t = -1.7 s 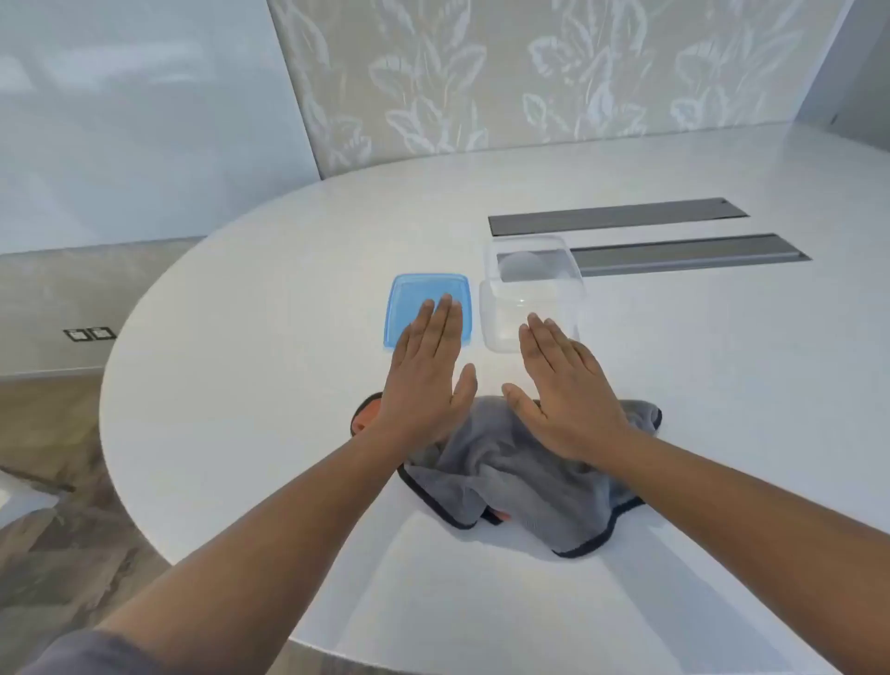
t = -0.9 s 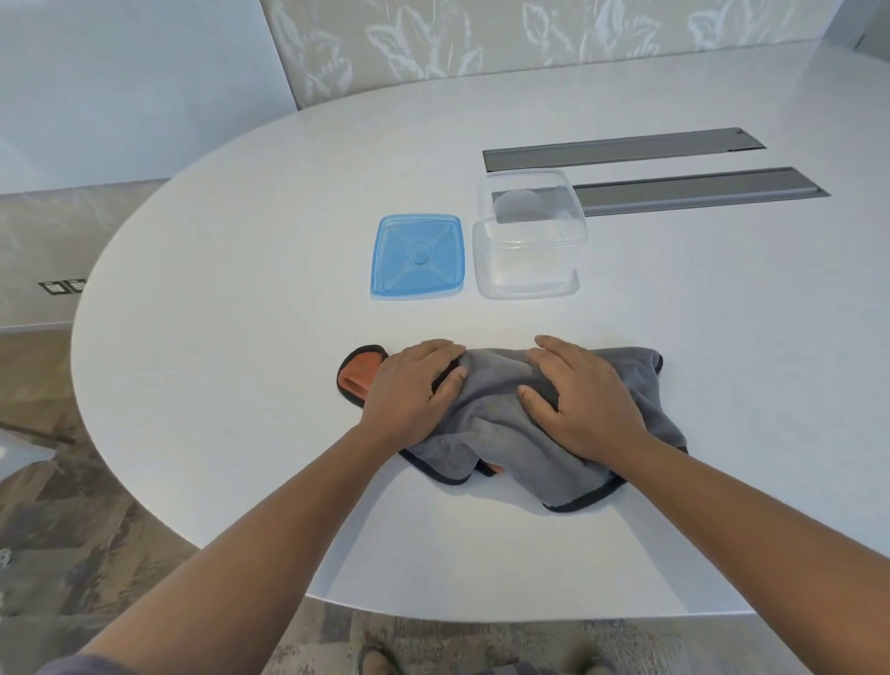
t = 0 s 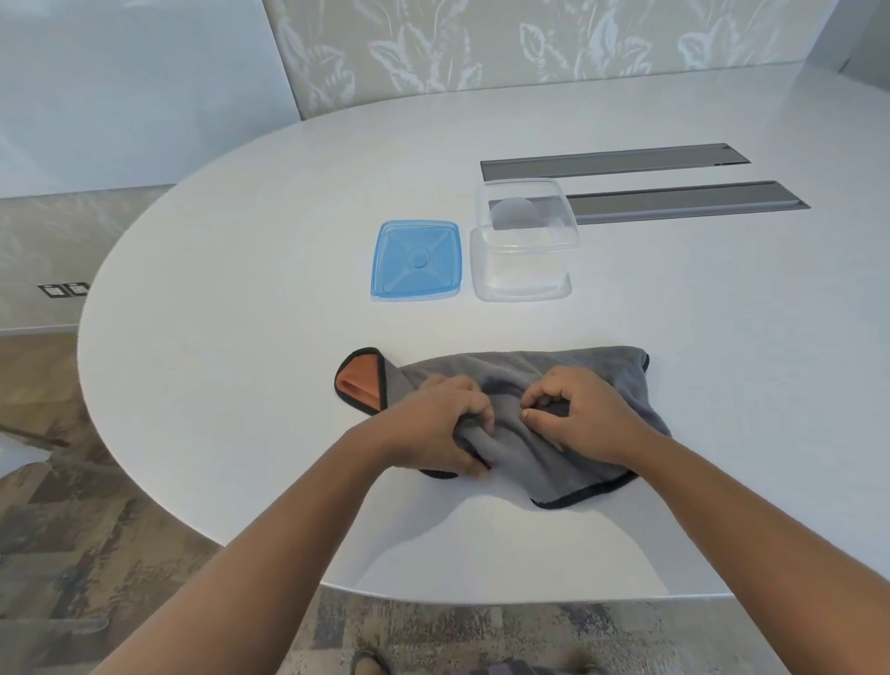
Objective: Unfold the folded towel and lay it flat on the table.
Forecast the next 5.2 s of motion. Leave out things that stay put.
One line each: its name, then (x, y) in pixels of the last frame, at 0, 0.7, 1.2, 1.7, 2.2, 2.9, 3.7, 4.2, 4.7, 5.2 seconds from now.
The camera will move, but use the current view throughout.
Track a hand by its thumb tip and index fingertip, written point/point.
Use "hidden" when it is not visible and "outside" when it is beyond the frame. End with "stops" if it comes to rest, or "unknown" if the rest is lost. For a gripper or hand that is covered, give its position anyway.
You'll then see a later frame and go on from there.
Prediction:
gray and orange towel with black trim: (506, 422) (503, 412) (508, 422) (522, 435) (510, 415) (504, 418) (491, 419) (491, 421) (492, 409) (507, 409)
left hand: (491, 479)/(488, 437) (499, 362)/(467, 386) (458, 404)/(455, 399) (453, 362)/(463, 379) (408, 339)/(418, 334) (416, 367)/(412, 360) (360, 372)/(344, 365) (443, 377)/(428, 354) (432, 382)/(423, 344) (511, 454)/(503, 421)
right hand: (525, 416)/(523, 413) (538, 387)/(531, 389) (557, 430)/(569, 407) (554, 396)/(571, 392) (590, 314)/(578, 300) (589, 396)/(557, 369) (586, 337)/(583, 322) (534, 377)/(550, 337) (542, 369)/(546, 324) (531, 370)/(531, 325)

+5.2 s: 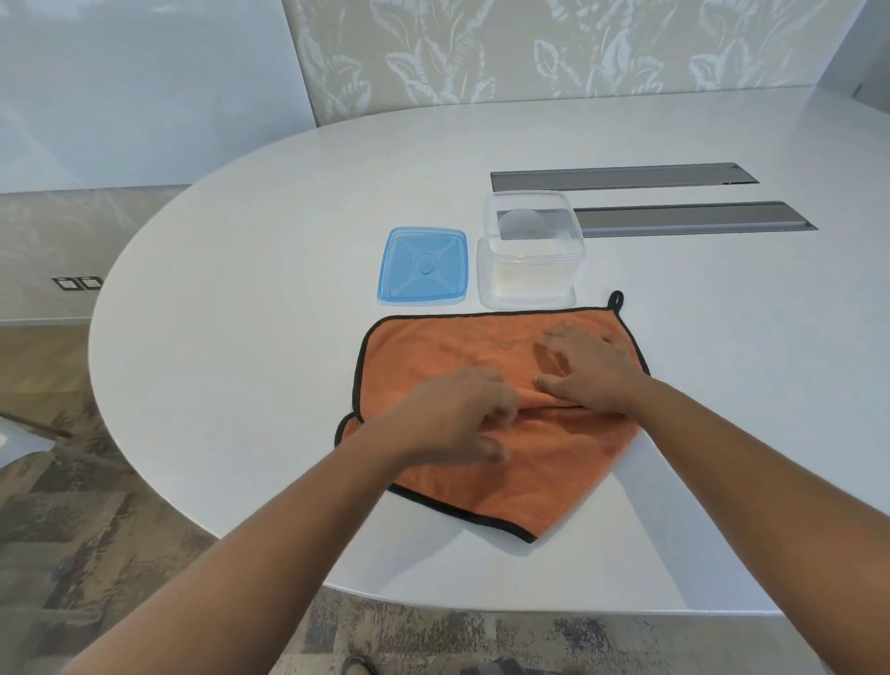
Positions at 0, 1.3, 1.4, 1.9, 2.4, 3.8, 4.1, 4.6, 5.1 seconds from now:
gray and orange towel with black trim: (508, 415) (507, 446) (499, 446) (489, 448) (478, 432) (481, 405) (480, 407) (479, 416) (483, 425)
left hand: (509, 459)/(503, 427) (514, 403)/(489, 380) (487, 403)/(459, 369) (496, 426)/(455, 346) (576, 573)/(640, 507) (564, 373)/(554, 416) (565, 371)/(555, 411) (582, 412)/(582, 458) (614, 455)/(613, 474)
right hand: (533, 378)/(535, 334) (523, 370)/(520, 340) (524, 369)/(521, 340) (524, 371)/(520, 340) (526, 373)/(517, 341) (633, 379)/(618, 384) (619, 446)/(625, 412) (633, 389)/(626, 384) (618, 403)/(640, 379)

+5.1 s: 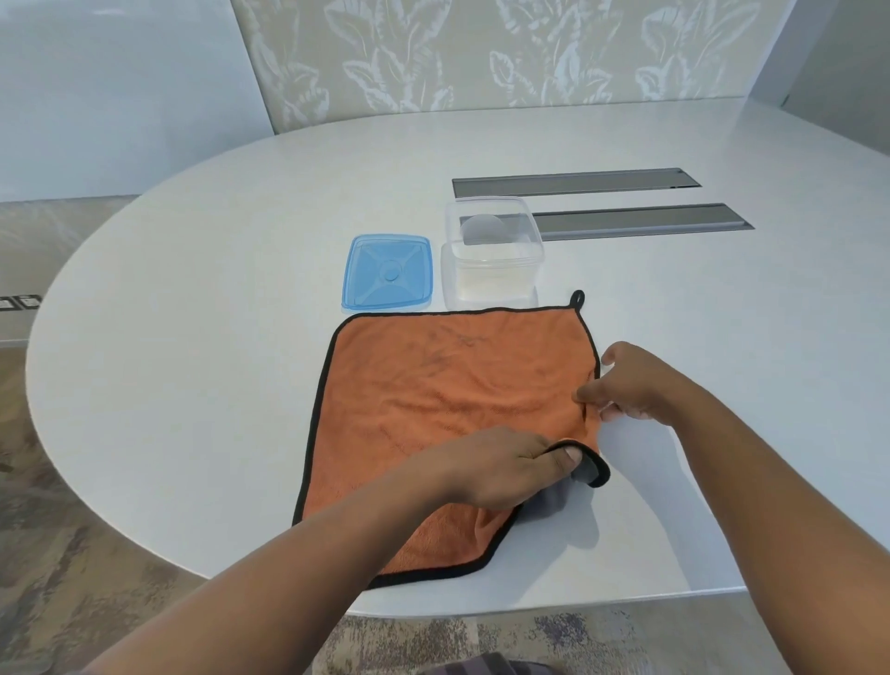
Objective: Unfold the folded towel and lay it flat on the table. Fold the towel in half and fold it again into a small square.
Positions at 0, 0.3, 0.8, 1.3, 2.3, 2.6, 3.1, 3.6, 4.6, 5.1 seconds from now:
gray and orange towel with black trim: (452, 429) (455, 430) (467, 432) (473, 435) (474, 443) (474, 440) (473, 439) (470, 442) (472, 446) (471, 438)
left hand: (577, 450)/(578, 469) (581, 473)/(561, 497) (618, 525)/(586, 513) (626, 539)/(625, 472) (500, 405)/(478, 368) (492, 425)/(457, 352) (475, 416)/(447, 345) (424, 342)/(404, 320) (349, 328)/(349, 325) (346, 300)/(345, 286)
right hand: (581, 400)/(601, 375) (585, 381)/(596, 346) (590, 395)/(584, 357) (597, 377)/(580, 363) (513, 377)/(524, 342) (507, 376)/(520, 338) (493, 382)/(519, 339) (498, 351)/(519, 314) (556, 329)/(554, 303) (572, 300)/(565, 289)

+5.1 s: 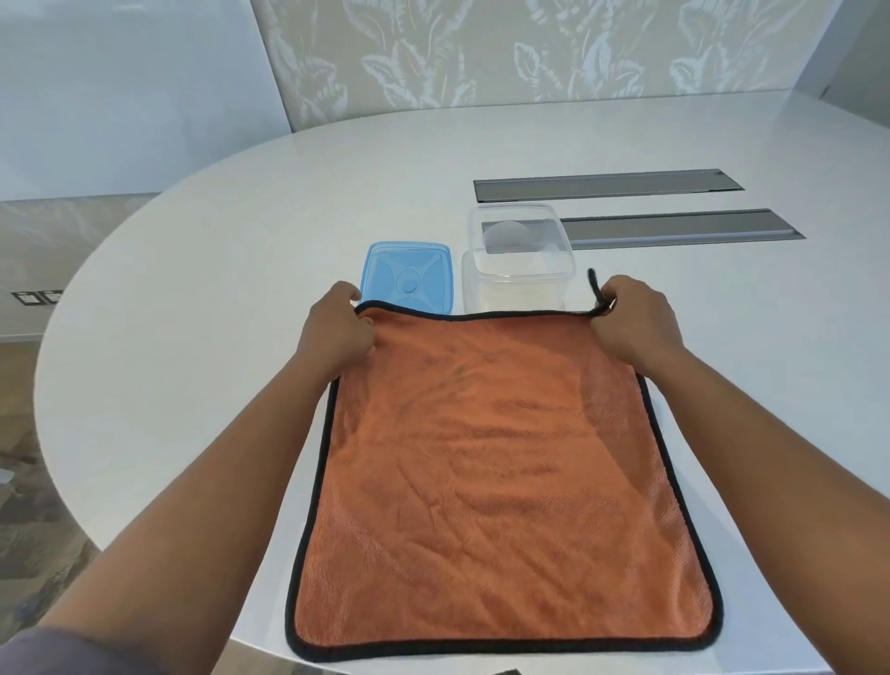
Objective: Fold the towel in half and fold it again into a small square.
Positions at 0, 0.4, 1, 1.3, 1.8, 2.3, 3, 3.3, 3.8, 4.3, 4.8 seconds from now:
gray and orange towel with black trim: (494, 470) (495, 469) (494, 468) (495, 445) (493, 446) (495, 460) (495, 467) (489, 436) (488, 422) (488, 426) (489, 433)
left hand: (361, 318)/(360, 302) (356, 335)/(352, 349) (362, 366)/(363, 380) (358, 344)/(360, 354) (347, 345)/(343, 344) (363, 387)/(361, 381) (364, 429)/(377, 399) (365, 408)/(378, 374) (356, 397)/(368, 361) (358, 424)/(371, 378) (344, 437)/(364, 378)
right hand: (607, 321)/(600, 309) (598, 321)/(596, 333) (590, 338)/(585, 350) (593, 329)/(581, 336) (698, 292)/(626, 331) (599, 372)/(596, 375) (585, 411)/(571, 407) (609, 384)/(590, 371) (618, 352)/(604, 355) (620, 381)/(610, 382) (630, 395)/(615, 388)

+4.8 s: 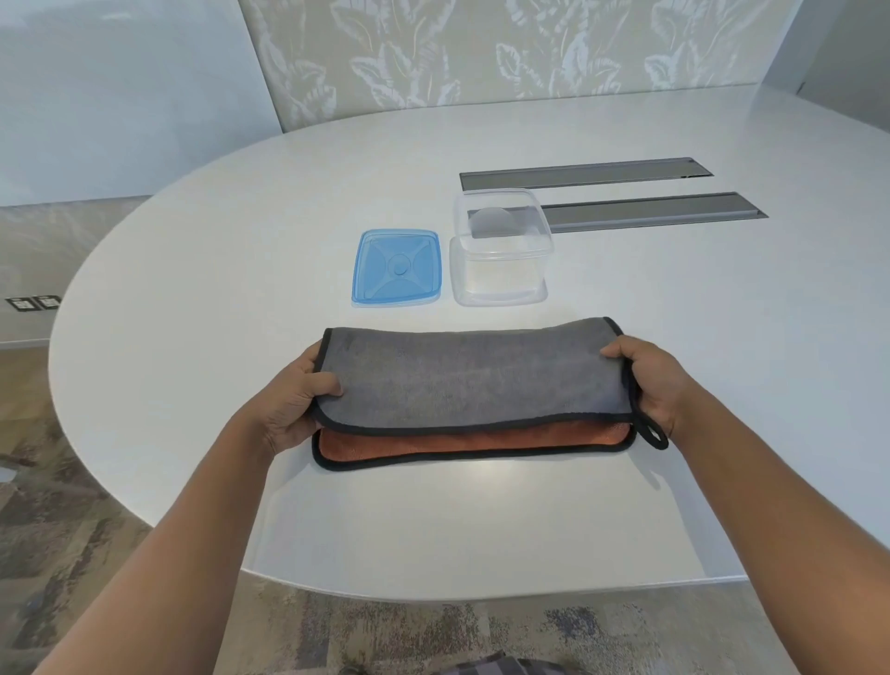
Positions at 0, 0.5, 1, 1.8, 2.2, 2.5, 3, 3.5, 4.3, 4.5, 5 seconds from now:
left hand: (343, 396)/(361, 346) (354, 396)/(370, 355) (343, 365)/(334, 348) (347, 337)/(333, 320) (329, 359)/(339, 334) (343, 356)/(342, 345) (340, 361)/(339, 358) (437, 389)/(402, 343) (470, 384)/(448, 337) (441, 378)/(413, 334) (397, 363)/(380, 333)
right hand: (602, 353)/(590, 349) (595, 352)/(587, 358) (599, 351)/(592, 351) (596, 337)/(593, 314) (613, 350)/(597, 320) (614, 352)/(593, 331) (585, 338)/(589, 322) (532, 368)/(558, 333) (493, 370)/(506, 330) (513, 361)/(534, 326) (526, 354)/(552, 322)

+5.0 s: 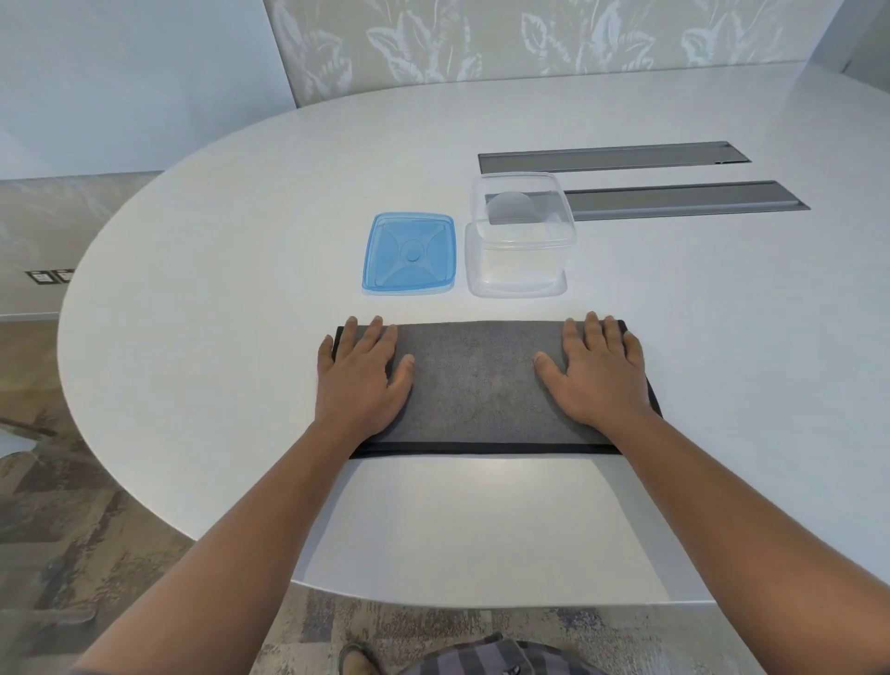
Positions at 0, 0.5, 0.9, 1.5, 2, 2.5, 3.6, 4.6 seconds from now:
gray and orange towel with black trim: (487, 387) (486, 387) (486, 388) (488, 388) (491, 387) (483, 383) (551, 373) (550, 378)
left hand: (406, 356)/(390, 324) (366, 350)/(361, 341) (361, 355)/(338, 347) (358, 343)/(347, 330) (368, 346)/(357, 331) (360, 316)/(355, 295) (516, 341)/(514, 309) (642, 480)/(644, 459)
right hand: (543, 351)/(572, 318) (478, 331)/(497, 297) (456, 342)/(475, 307) (456, 346)/(469, 310) (447, 329)/(475, 296) (452, 331)/(448, 308) (578, 339)/(563, 325) (597, 325)/(585, 324)

